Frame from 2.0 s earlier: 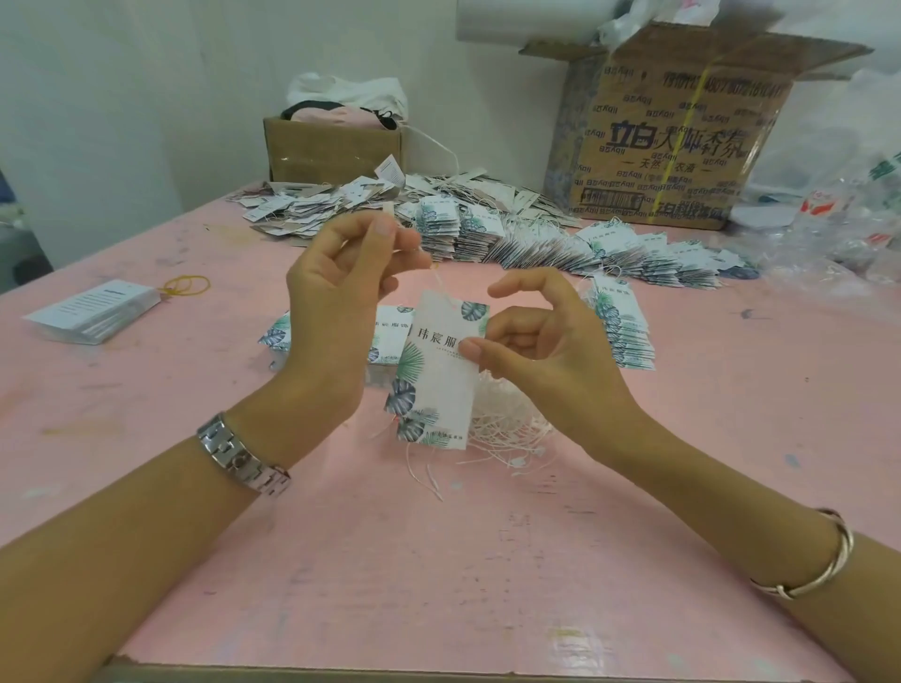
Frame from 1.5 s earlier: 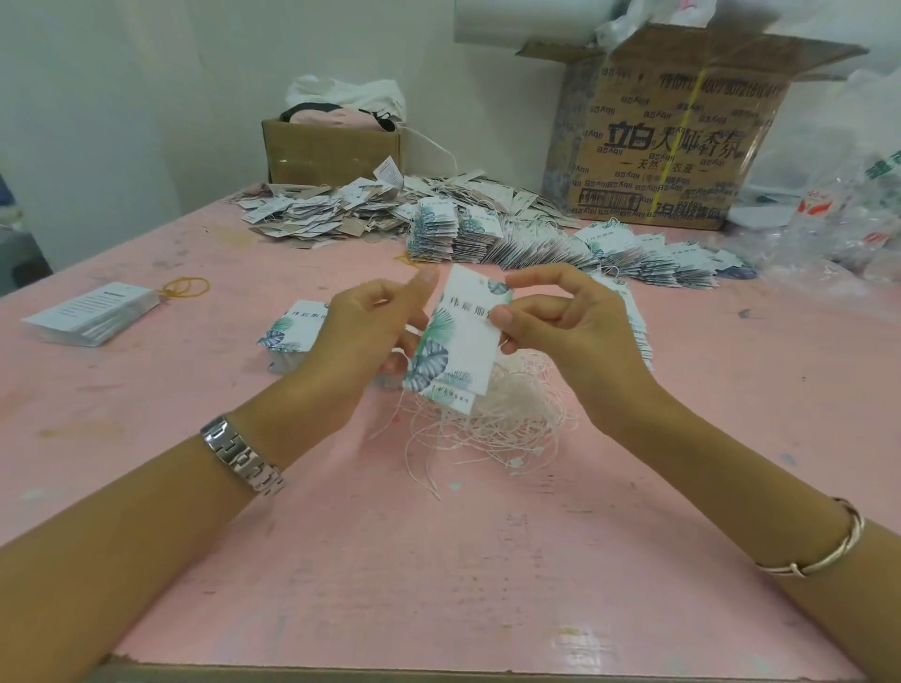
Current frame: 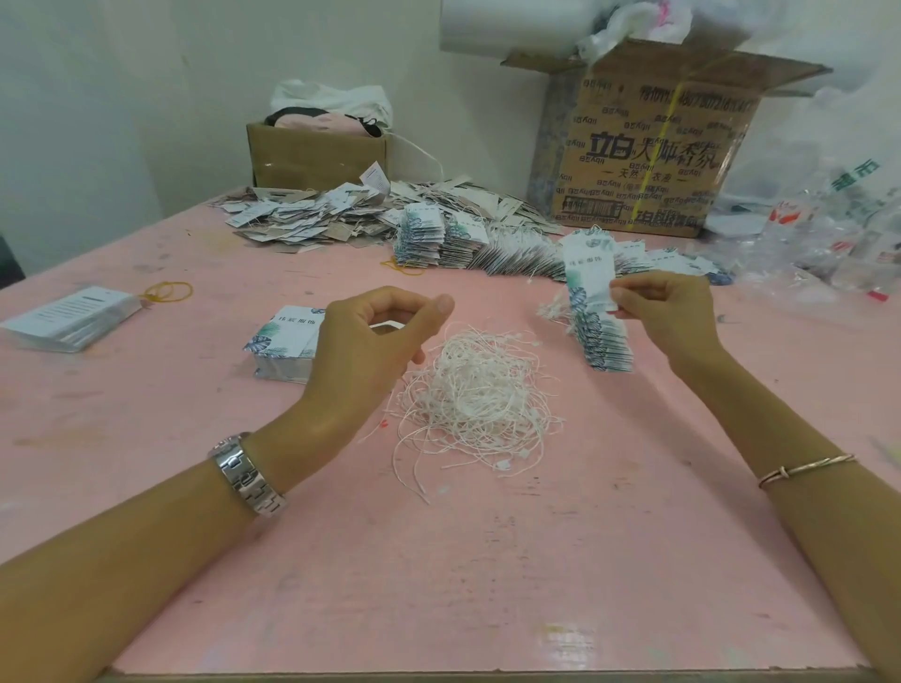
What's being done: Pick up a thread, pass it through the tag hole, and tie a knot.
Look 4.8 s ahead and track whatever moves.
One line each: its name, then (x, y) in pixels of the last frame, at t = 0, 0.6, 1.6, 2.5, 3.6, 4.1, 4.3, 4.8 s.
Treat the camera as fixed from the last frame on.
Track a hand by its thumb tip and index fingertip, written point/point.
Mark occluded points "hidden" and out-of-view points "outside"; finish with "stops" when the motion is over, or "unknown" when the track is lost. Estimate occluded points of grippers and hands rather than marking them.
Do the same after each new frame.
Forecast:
leaf-print tag pair with string: (591, 273) (601, 298) hidden (598, 305) stops
white thread: hidden hidden hidden (481, 360) (570, 270) (551, 284) (602, 255) (480, 324)
left hand: (448, 296)/(438, 312) (455, 304)/(446, 316) (465, 321)/(456, 334) (492, 356)/(486, 349) (487, 370)/(487, 368) (484, 383)/(478, 381) (481, 388)/(474, 388) (478, 331)/(482, 305)
right hand: (615, 295)/(615, 283) (625, 306)/(622, 301) (557, 306)/(550, 302) (483, 359)/(481, 360) (588, 220)/(593, 246) (559, 241)/(553, 259) (610, 202)/(605, 228) (481, 325)/(470, 345)

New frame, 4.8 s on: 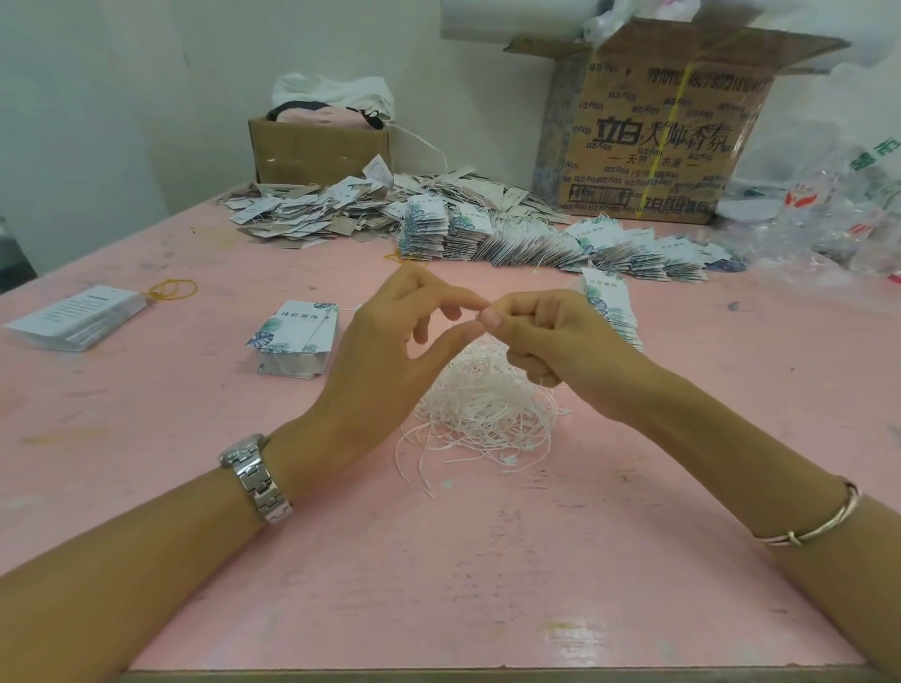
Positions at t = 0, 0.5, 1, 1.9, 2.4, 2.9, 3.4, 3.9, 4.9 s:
short leaf-print paper tag: (371, 331) (376, 334) (381, 336) (385, 337) (473, 314) (478, 327) (471, 335) (469, 338) (463, 344)
long leaf-print tag: (294, 327) (294, 327) (294, 327) (294, 327) (294, 327) (294, 327) (301, 328) (295, 288) (460, 333)
left hand: (481, 323)/(485, 296) (470, 311)/(472, 306) (403, 368)/(387, 331) (397, 314)/(393, 314) (468, 319)/(450, 337) (331, 254)/(289, 255) (291, 309)/(228, 326) (285, 252)/(259, 299) (449, 299)/(450, 324)
right hand: (484, 317)/(474, 337) (480, 327)/(476, 328) (489, 322)/(486, 323) (476, 327)/(485, 334) (499, 303)/(505, 306) (496, 315)/(497, 319) (489, 323)/(492, 327) (487, 329)/(489, 330) (486, 315)/(489, 317)

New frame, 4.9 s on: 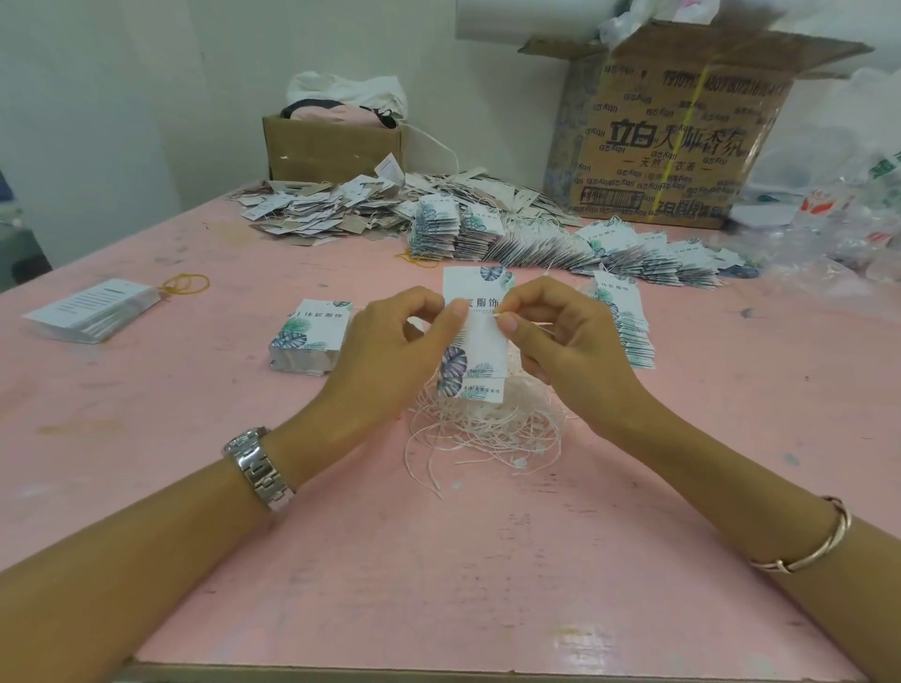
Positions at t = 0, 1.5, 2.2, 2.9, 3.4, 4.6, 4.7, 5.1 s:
long leaf-print tag: (474, 334) (498, 361) (496, 364) (491, 367) (489, 366) (481, 392) (475, 396) (469, 392)
white thread: hidden hidden hidden hidden hidden (492, 322) (500, 324) (514, 312)
left hand: (462, 300)/(462, 324) (486, 325)/(498, 320) (485, 324)/(496, 321) (485, 330)/(492, 327) (486, 328)/(492, 326) (489, 321)/(479, 324) (482, 328)/(474, 328) (473, 330)/(468, 331)
right hand: (498, 316)/(501, 318) (514, 319)/(511, 303) (507, 324)/(512, 307) (522, 337)/(511, 306) (506, 336)/(505, 317) (501, 331)/(493, 328) (501, 328)/(496, 334) (532, 293)/(547, 323)

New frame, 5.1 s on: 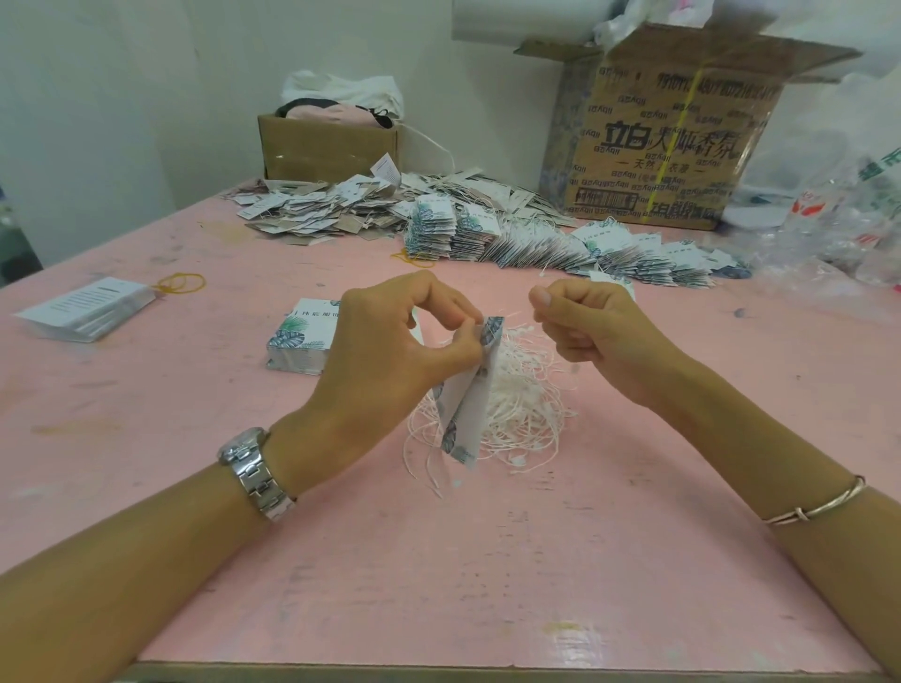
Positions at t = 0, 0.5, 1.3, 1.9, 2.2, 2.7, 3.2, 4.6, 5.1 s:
white thread: (512, 311) (520, 296) (499, 311) (498, 308) (492, 315) (488, 317) (484, 322) (492, 334) (489, 328)
left hand: (472, 329)/(467, 330) (469, 303)/(470, 303) (466, 302)/(472, 281) (486, 317)/(485, 313) (480, 321)/(482, 317) (480, 321)/(480, 326) (480, 324)/(480, 326) (494, 344)/(489, 352) (491, 335)/(490, 342)
right hand: (530, 292)/(545, 322) (548, 285)/(548, 311) (554, 282)/(541, 268) (519, 307)/(505, 306) (510, 314)/(501, 317) (503, 318)/(495, 319) (491, 323)/(495, 324) (497, 334)/(494, 341) (492, 327)/(494, 334)

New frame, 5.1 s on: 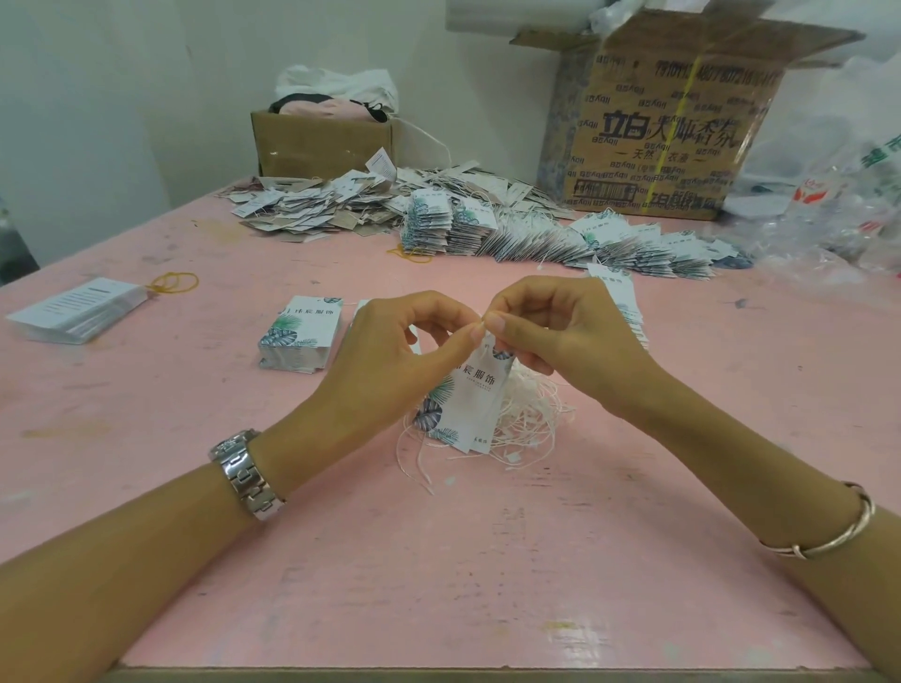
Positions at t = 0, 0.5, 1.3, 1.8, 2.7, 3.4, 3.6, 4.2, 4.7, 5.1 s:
long leaf-print tag: (466, 394) (468, 394) (462, 400) (456, 382) (453, 345) (487, 300) (471, 289) (680, 254) (665, 318) (658, 320)
white thread: (483, 323) (483, 324) (475, 336) (472, 294) (380, 254) hidden hidden hidden hidden hidden
left hand: (485, 330)/(483, 337) (492, 331)/(486, 334) (480, 343)/(474, 346) (465, 267)/(463, 270) (338, 215)/(351, 224) (459, 296)/(469, 312) (443, 293)/(452, 306) (458, 291)/(462, 303) (468, 303)/(470, 310) (469, 308)/(472, 314)
right hand: (485, 321)/(488, 329) (489, 325)/(488, 329) (478, 338)/(478, 344) (506, 277)/(485, 267) (471, 339)/(471, 325) (508, 298)/(505, 286) (500, 307)/(500, 292) (699, 266)/(707, 258) (685, 317)/(687, 311) (676, 319)/(673, 317)

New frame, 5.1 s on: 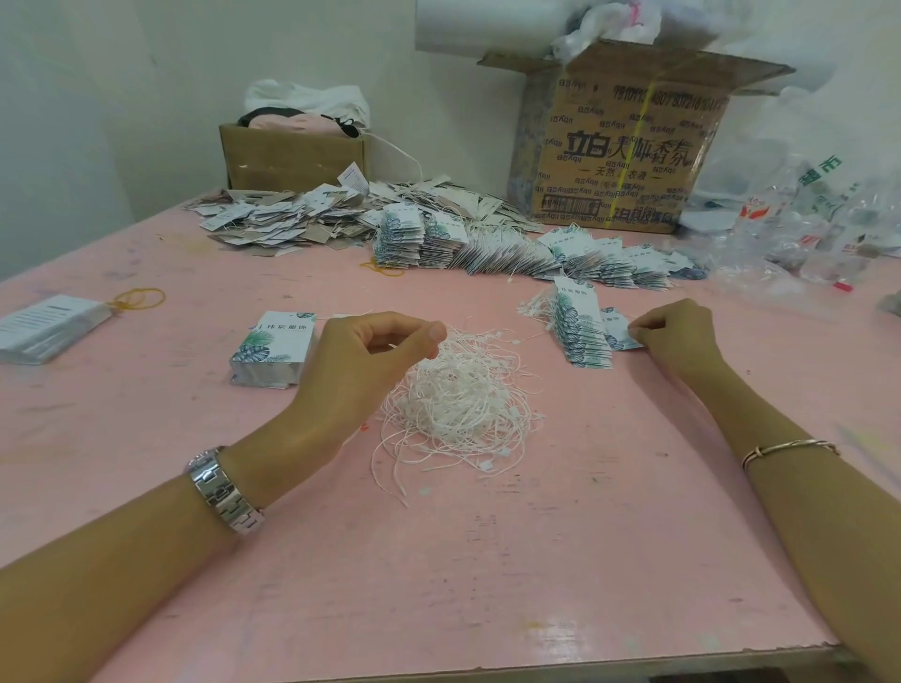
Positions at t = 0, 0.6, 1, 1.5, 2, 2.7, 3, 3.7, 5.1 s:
white thread: hidden hidden hidden hidden (453, 347) (460, 299) (452, 284) (486, 277) (492, 293)
left hand: (439, 324)/(443, 328) (442, 325)/(442, 338) (431, 333)/(434, 339) (437, 351)/(448, 341) (453, 342)/(456, 333) (414, 291)/(415, 300) (392, 264)/(402, 274) (427, 298)/(433, 308) (400, 317)/(396, 310)
right hand: (637, 329)/(634, 327) (637, 338)/(632, 337) (523, 302)/(522, 309) (438, 367)/(456, 377) (453, 330)/(442, 333) (486, 310)/(493, 328) (483, 300)/(483, 302) (520, 272)/(530, 284) (490, 292)/(498, 299)

